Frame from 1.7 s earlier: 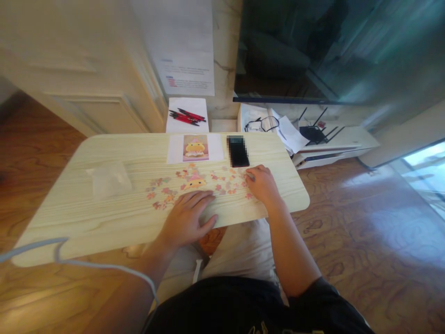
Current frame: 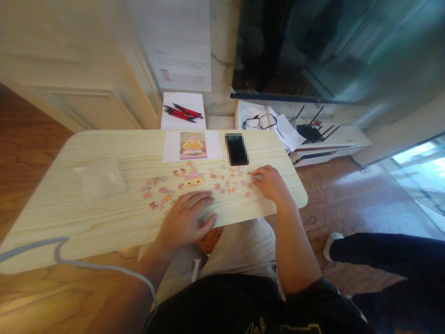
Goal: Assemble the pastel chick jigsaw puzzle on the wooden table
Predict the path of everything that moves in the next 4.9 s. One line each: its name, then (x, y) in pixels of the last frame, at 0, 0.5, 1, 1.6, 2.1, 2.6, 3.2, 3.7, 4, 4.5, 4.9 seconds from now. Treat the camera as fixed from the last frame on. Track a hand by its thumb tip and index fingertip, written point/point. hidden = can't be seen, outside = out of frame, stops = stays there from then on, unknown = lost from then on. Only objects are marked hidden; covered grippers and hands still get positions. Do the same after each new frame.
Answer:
pink jigsaw piece: (248, 195) (248, 195) (248, 193) (238, 191) (219, 194) (223, 192) (224, 190) (218, 197) stops
right hand: (255, 179)/(253, 176) (248, 190)/(245, 187) (250, 194)/(247, 193) (242, 191)/(237, 193) (223, 193)/(216, 194) (224, 192)/(222, 191) (227, 190)/(225, 191) (219, 199)/(218, 195) (220, 199)/(218, 199) stops

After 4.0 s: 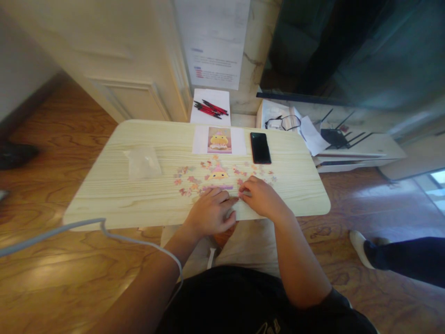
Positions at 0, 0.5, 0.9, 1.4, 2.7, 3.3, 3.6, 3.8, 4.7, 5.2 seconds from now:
pastel pink jigsaw piece: hidden hidden hidden hidden hidden hidden (244, 172) (245, 173) (235, 174) (234, 174)
left hand: (234, 213)/(238, 202) (234, 213)/(238, 202) (234, 213)/(239, 202) (232, 207)/(237, 199) (235, 214)/(243, 197) (235, 216)/(243, 197) (235, 209)/(238, 194) (235, 209)/(237, 193) (230, 196)/(227, 180) (230, 195)/(227, 177)
right hand: (243, 194)/(240, 193) (247, 191)/(243, 191) (245, 193)/(243, 192) (242, 195)/(240, 192) (255, 187)/(252, 185) (251, 187)/(246, 186) (245, 173)/(244, 172) (246, 173)/(245, 173) (237, 175)/(235, 175) (238, 176)/(234, 172)

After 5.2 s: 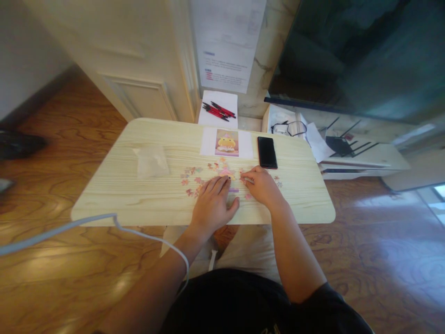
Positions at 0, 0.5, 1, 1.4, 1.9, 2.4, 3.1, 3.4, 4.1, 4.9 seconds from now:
pale peach jigsaw piece: hidden hidden hidden hidden hidden (255, 173) (242, 172) (234, 172) (231, 173) (234, 175)
right hand: (245, 179)/(241, 176) (242, 179)/(240, 177) (240, 179)/(238, 178) (239, 179)/(238, 177) (241, 179)/(240, 178) (260, 175)/(255, 174) (248, 173)/(244, 172) (238, 174)/(234, 172) (235, 174)/(232, 174) (237, 177)/(234, 176)

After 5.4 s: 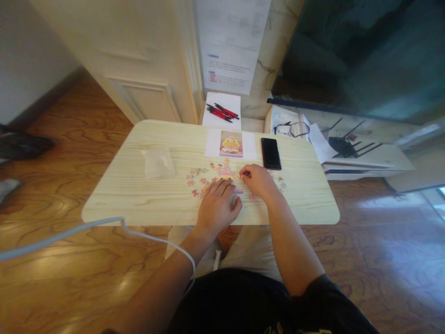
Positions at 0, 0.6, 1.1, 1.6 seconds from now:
pale peach jigsaw piece: (241, 175) (267, 175) (267, 173) (263, 174)
left hand: (238, 198)/(237, 187) (247, 199)/(246, 188) (257, 189)/(256, 174) (259, 204)/(262, 198)
right hand: (244, 176)/(240, 176) (273, 178)/(267, 177) (277, 178)/(267, 173) (269, 177)/(265, 173)

